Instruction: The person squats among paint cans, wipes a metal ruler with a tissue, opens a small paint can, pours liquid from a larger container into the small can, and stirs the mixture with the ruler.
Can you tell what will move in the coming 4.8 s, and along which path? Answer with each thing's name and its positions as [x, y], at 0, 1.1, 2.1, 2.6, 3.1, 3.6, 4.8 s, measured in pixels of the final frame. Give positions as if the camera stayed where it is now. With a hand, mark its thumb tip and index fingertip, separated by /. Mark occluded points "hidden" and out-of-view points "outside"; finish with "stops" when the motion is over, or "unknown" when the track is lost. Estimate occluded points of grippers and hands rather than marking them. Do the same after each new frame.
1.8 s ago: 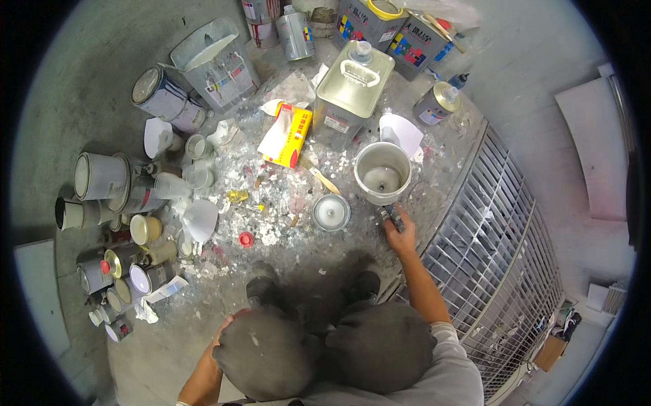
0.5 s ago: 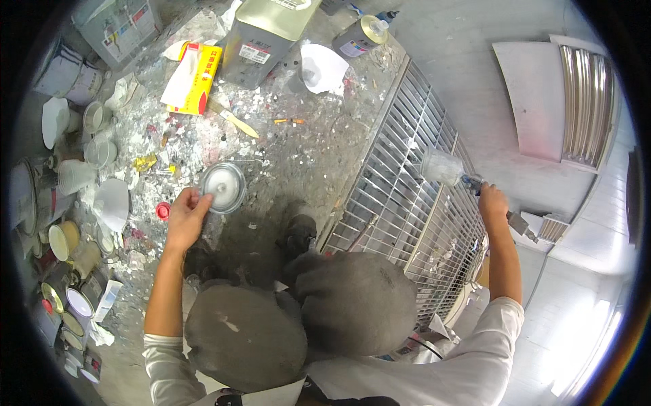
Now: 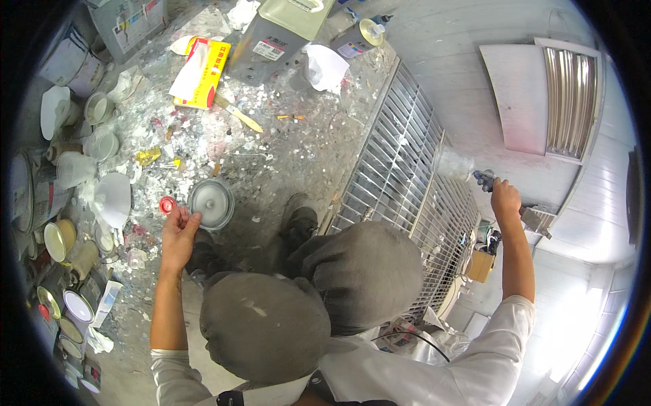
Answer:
spray gun with paint cup: [466, 170] [432, 169] [415, 172] [387, 184] [418, 168] [435, 169] [273, 120]
round gray cup lid: [211, 204] [181, 226] [150, 255] [144, 270] stops
left hand: [197, 213]/[191, 219] [160, 240]/[161, 250] [134, 266]/[138, 273] [126, 285]/[131, 291] [125, 288]/[130, 294] [125, 287]/[130, 292] [189, 325]/[203, 293]
right hand: [498, 187]/[499, 186] [406, 198]/[405, 199] [389, 195]/[396, 188] [364, 193]/[373, 186] [377, 189]/[376, 186] [393, 196]/[393, 183] [295, 158]/[293, 158]

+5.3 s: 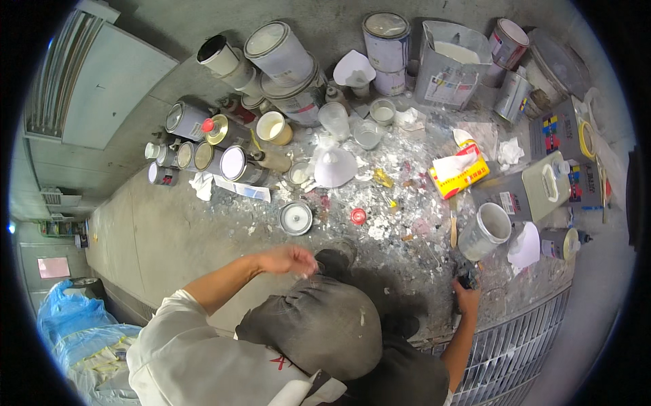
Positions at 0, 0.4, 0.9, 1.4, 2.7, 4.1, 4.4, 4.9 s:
stack of clear plastic cups: [335, 120] [338, 120] [361, 185] [381, 208] [302, 129] [300, 129] [303, 127] [294, 140]
single clear plastic cup: hidden hidden hidden hidden [390, 231] [410, 232] [408, 231] [389, 226]
left hand: [311, 268]/[317, 267] [337, 135]/[334, 125] [337, 196]/[335, 186] [379, 224]/[387, 174] [380, 251]/[388, 206] [311, 135]/[286, 120] [311, 136]/[287, 117] [446, 171]/[442, 143]
right hand: [456, 283]/[463, 273] [454, 301]/[461, 294] [369, 233]/[399, 186] [376, 233]/[403, 190] [380, 248]/[409, 210] [393, 240]/[423, 215] [395, 239]/[423, 216] [379, 239]/[399, 215]

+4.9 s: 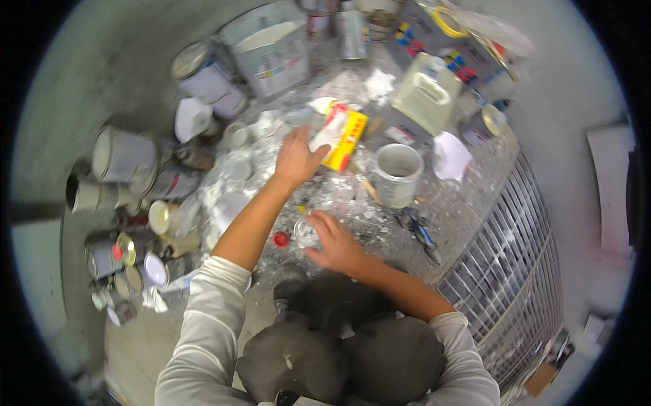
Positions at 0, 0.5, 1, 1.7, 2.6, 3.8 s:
single clear plastic cup: [308, 232] [305, 222] [286, 217] hidden hidden hidden
yellow and red tissue pack: [341, 136] [311, 130] [283, 138] [318, 101] stops
white tissue: hidden [292, 115] [256, 147] [345, 233] [290, 87] [307, 68]
left hand: [325, 147]/[306, 125] [295, 114]/[292, 115] [256, 120]/[244, 129] [316, 227]/[324, 215] [288, 93]/[289, 86] [285, 68]/[306, 71]
right hand: [309, 249]/[309, 217] [304, 235]/[307, 202] [283, 230]/[282, 192] [321, 198]/[317, 192] [262, 70]/[278, 40] [289, 115]/[290, 121]

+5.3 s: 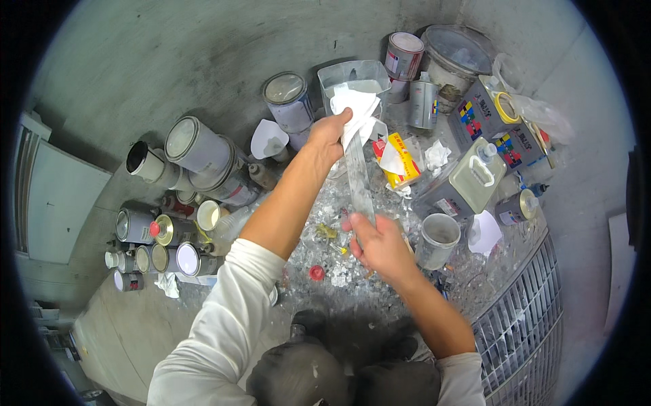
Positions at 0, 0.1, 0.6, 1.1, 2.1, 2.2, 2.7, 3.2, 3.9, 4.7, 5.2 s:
white tissue: [356, 112] [359, 111] [366, 104] [373, 96] [339, 78] [337, 80] [374, 158] [339, 126] [366, 173] [299, 113] [421, 120]
metal ruler: [357, 171] [362, 172] [371, 183] [379, 193] [382, 200] [416, 191] [374, 167] [359, 198] [371, 185] [414, 231] [505, 239]
left hand: [351, 109]/[359, 113] [353, 108]/[360, 111] [359, 100]/[367, 104] [364, 89]/[372, 90] [339, 71]/[340, 74] [339, 83]/[339, 82] [361, 162]/[372, 154] [326, 118]/[328, 116] [367, 179]/[367, 176] [307, 122]/[305, 124] [404, 136]/[406, 129]
right hand: [352, 215]/[345, 228] [356, 220]/[347, 234] [368, 229]/[355, 238] [382, 242]/[366, 251] [393, 275]/[376, 282] [408, 269]/[388, 275] [385, 231]/[368, 242] [375, 274]/[362, 285] [376, 258]/[390, 242] [413, 314]/[425, 300] [454, 317]/[464, 307]

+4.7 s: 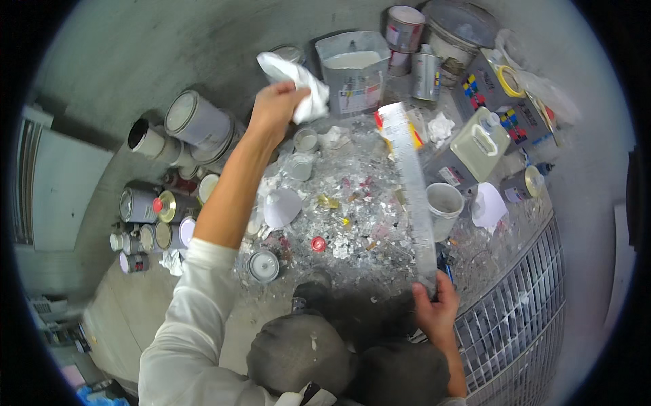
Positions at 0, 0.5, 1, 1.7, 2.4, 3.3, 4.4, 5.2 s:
spray gun with paint cup: [442, 220] [442, 220] [442, 220] [442, 220] [442, 220] [442, 220] [442, 220] [427, 227]
yellow and red tissue pack: [405, 130] [405, 130] [405, 130] [395, 137] [392, 136] [397, 131] stops
white tissue: [298, 83] [420, 91] [445, 100] stops
metal ruler: [415, 198] [507, 211] [509, 210] [504, 204] [494, 202] [564, 185] [378, 65] [378, 65]
white tissue: hidden hidden hidden hidden [411, 95] [338, 231] [321, 239] [334, 253]
left hand: [305, 90]/[304, 92] [405, 105]/[407, 98] [387, 110]/[394, 109] [381, 139]/[381, 134] [398, 71]/[410, 61] [314, 217]/[316, 211] [301, 243]/[301, 230] [326, 249]/[329, 235]
right hand: [414, 286]/[427, 272] [456, 292]/[467, 282] [459, 289]/[466, 280] [454, 287]/[465, 276] [449, 278]/[459, 266] [518, 215]/[527, 215] [409, 118]/[446, 97] [433, 268]/[439, 258]

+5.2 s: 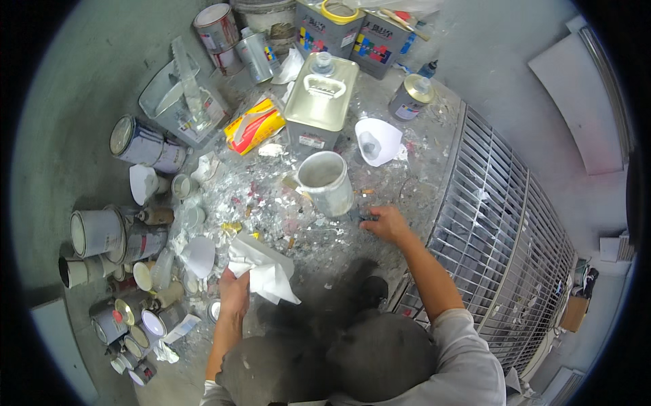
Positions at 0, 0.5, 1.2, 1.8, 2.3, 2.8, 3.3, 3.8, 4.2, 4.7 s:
spray gun with paint cup: [333, 195] [429, 145] [414, 141] stops
white tissue: [261, 270] [273, 271] [276, 271] [278, 262] [277, 242] [266, 247] [275, 211] [273, 206] [282, 217] [283, 215]
large rectangular metal solvent can: [320, 100] [320, 100] [320, 100] [313, 99] [322, 90] [312, 109] [315, 213] [318, 238] [312, 240] [304, 235]
left hand: [252, 271]/[248, 257] [262, 269]/[259, 256] [267, 269]/[265, 257] [263, 258]/[262, 247] [268, 253]/[267, 242] [255, 246]/[254, 225] [264, 201]/[265, 185] [271, 199]/[269, 185] [278, 208]/[287, 199] [280, 206]/[288, 197]
right hand: [364, 226]/[365, 213] [431, 179]/[433, 174] [333, 178]/[376, 149] [297, 126]/[366, 116] [295, 115]/[370, 116] [318, 112]/[385, 94] [355, 234]/[393, 144] [365, 250]/[373, 163] [359, 254]/[349, 172] [348, 253]/[335, 170]

